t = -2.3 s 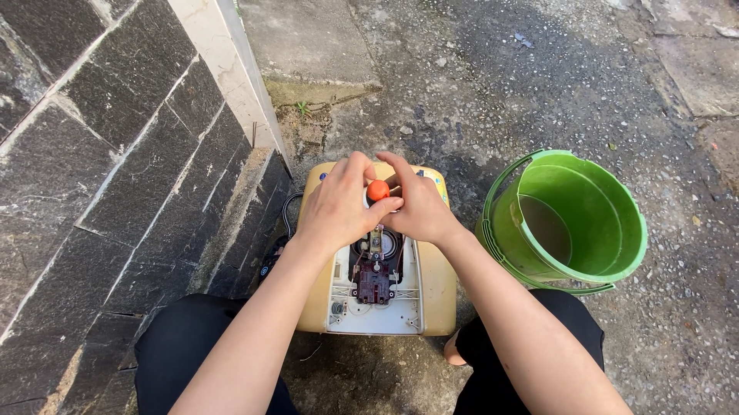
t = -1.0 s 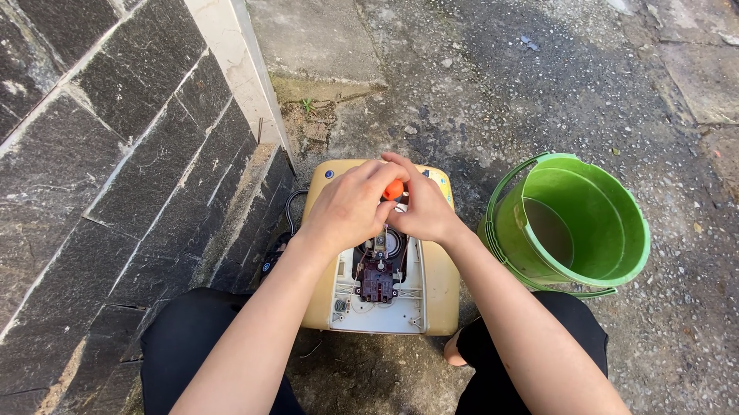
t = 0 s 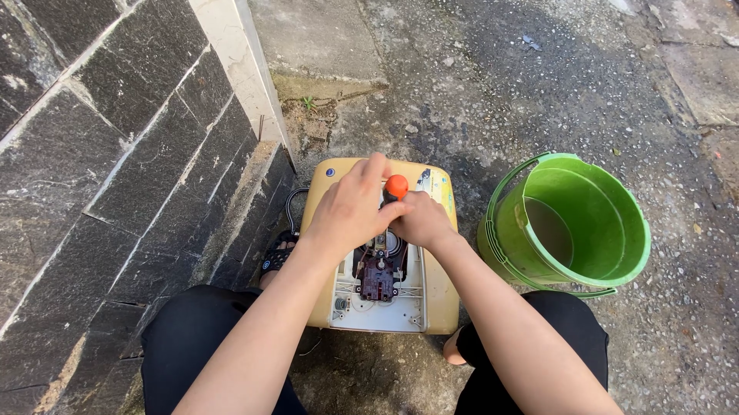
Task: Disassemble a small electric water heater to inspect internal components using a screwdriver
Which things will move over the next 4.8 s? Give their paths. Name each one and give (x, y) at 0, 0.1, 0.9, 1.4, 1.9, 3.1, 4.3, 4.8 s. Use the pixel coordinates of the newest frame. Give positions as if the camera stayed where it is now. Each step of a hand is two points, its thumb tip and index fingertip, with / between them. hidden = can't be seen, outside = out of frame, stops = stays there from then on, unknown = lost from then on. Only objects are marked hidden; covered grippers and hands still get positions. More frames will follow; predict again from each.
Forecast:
orange and blue screwdriver: (395, 190) (398, 193) (392, 203) (389, 209) (359, 193) (394, 192) (382, 178) (383, 182)
left hand: (404, 208)/(383, 177) (401, 217)/(410, 172) (406, 192)/(368, 198) (393, 221)/(378, 203) (379, 185)/(346, 185) (399, 205)/(414, 165) (412, 176)/(373, 166) (392, 191)/(397, 165)
right hand: (395, 222)/(398, 212) (398, 222)/(398, 214) (386, 229)/(402, 227) (399, 227)/(407, 224) (394, 228)/(396, 219) (398, 225)/(404, 221) (397, 226)/(400, 220) (388, 225)/(397, 221)

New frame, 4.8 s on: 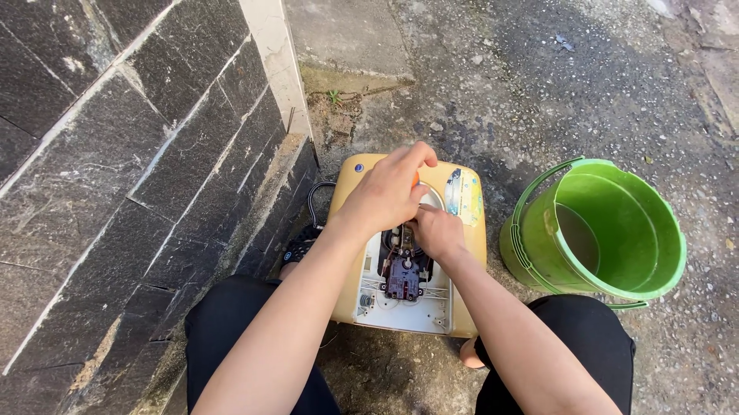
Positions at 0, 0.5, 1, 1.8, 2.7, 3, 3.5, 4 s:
orange and blue screwdriver: (415, 182) (404, 189) (398, 184) (424, 216) (418, 201) (336, 239) (186, 384) outside
small metal screw: hidden hidden hidden (451, 255) (435, 257) hidden hidden hidden
left hand: (423, 191)/(430, 165) (417, 203)/(411, 182) (424, 166)/(389, 173) (428, 232)/(429, 198) (441, 217)/(431, 184) (386, 265)/(366, 201) (229, 375)/(206, 336) outside
right hand: (410, 226)/(418, 222) (411, 227)/(416, 222) (415, 223)/(414, 216) (458, 258)/(456, 255) (442, 263)/(441, 260) (379, 231)/(387, 220) (248, 381)/(225, 336) (406, 227)/(417, 255)

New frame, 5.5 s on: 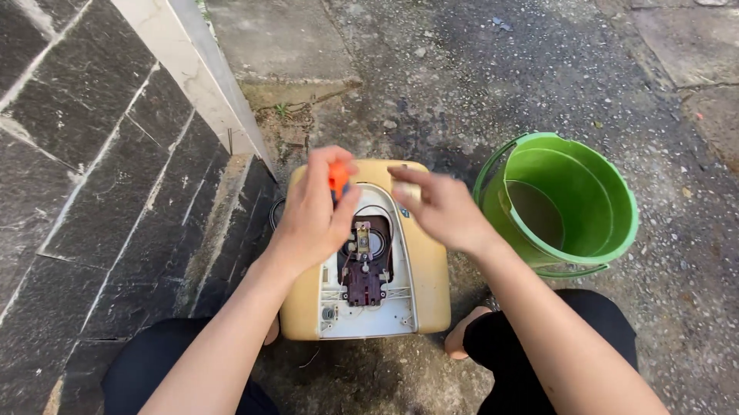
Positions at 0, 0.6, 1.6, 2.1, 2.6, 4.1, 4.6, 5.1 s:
orange and blue screwdriver: (338, 184) (358, 214) (365, 224) (368, 232) (369, 234) (371, 225) (372, 221) (370, 214)
left hand: (353, 190)/(347, 158) (375, 222)/(365, 196) (368, 237)/(366, 212) (368, 242)/(385, 221) (370, 246)/(384, 232) (394, 246)/(364, 217) (392, 251)/(388, 210) (399, 244)/(387, 210)
right hand: (393, 194)/(388, 176) (370, 240)/(368, 233) (374, 243)/(371, 237) (379, 246)/(375, 239) (371, 251)/(382, 233) (365, 252)/(374, 244) (373, 244)/(373, 219) (372, 247)/(368, 223)

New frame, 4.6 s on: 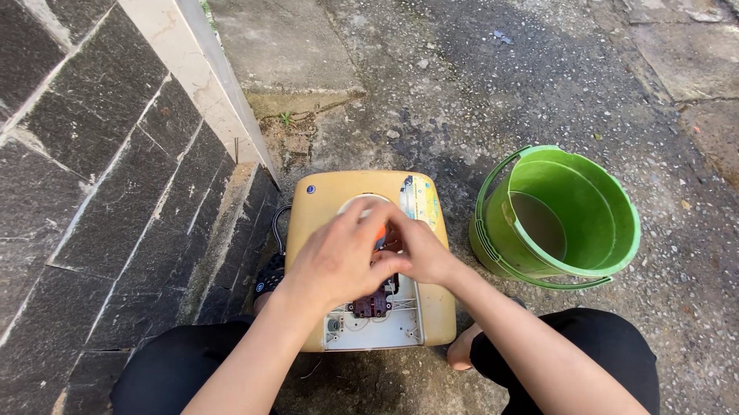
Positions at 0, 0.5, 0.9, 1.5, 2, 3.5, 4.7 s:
orange and blue screwdriver: (380, 235) (377, 228) (378, 234) (376, 237) (372, 234) (362, 230) (374, 253)
left hand: (401, 266)/(397, 225) (408, 259)/(396, 225) (392, 245)/(364, 226) (391, 243)/(361, 226) (393, 238)/(361, 224) (377, 244)/(360, 214) (378, 262)/(404, 237)
right hand: (380, 257)/(380, 232) (379, 261)/(375, 237) (372, 264)/(366, 223) (376, 260)/(364, 217) (374, 258)/(364, 216) (366, 257)/(370, 226) (375, 264)/(369, 247)

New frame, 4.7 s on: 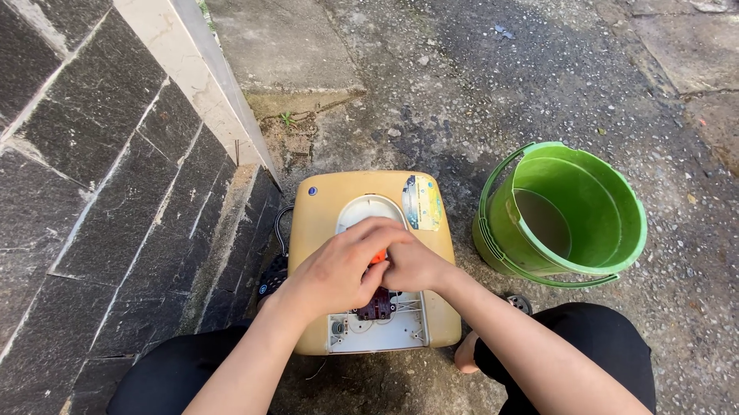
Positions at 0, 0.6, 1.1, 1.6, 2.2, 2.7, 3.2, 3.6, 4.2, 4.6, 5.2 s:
orange and blue screwdriver: (378, 256) (363, 265) (349, 249) (348, 249) (295, 189) (230, 194) (248, 205) (341, 216) (365, 212) stops
small metal screw: hidden hidden hidden hidden (369, 232) hidden hidden hidden (402, 220) (401, 220) hidden
left hand: (381, 266)/(408, 241) (375, 278)/(385, 251) (368, 261)/(354, 206) (355, 217)/(337, 221) (313, 189)/(297, 168) (207, 158)/(224, 161) (242, 169)/(255, 169) (369, 226)/(356, 220) (397, 224)/(390, 220) (397, 224)/(392, 215) (399, 232)/(387, 223)
right hand: (379, 266)/(372, 249) (386, 256)/(373, 254) (377, 271)/(384, 267) (379, 262)/(381, 260) (376, 235)/(377, 235) (382, 259)/(382, 253) (381, 251)/(381, 246) (375, 240)/(372, 227) (405, 232)/(412, 201) (405, 231)/(411, 205) (408, 234)/(411, 199)

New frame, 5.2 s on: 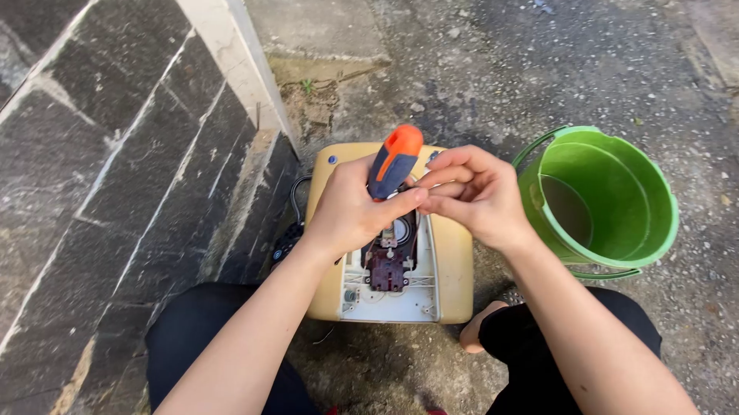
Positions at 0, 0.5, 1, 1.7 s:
orange and blue screwdriver: (388, 173) (82, 356) outside (376, 255)
left hand: (420, 197)/(408, 188) (145, 360)/(134, 351) outside (397, 277)/(400, 232)
right hand: (426, 204)/(434, 168) (455, 182)/(444, 156) (438, 195)/(424, 180) (401, 259)/(393, 194)

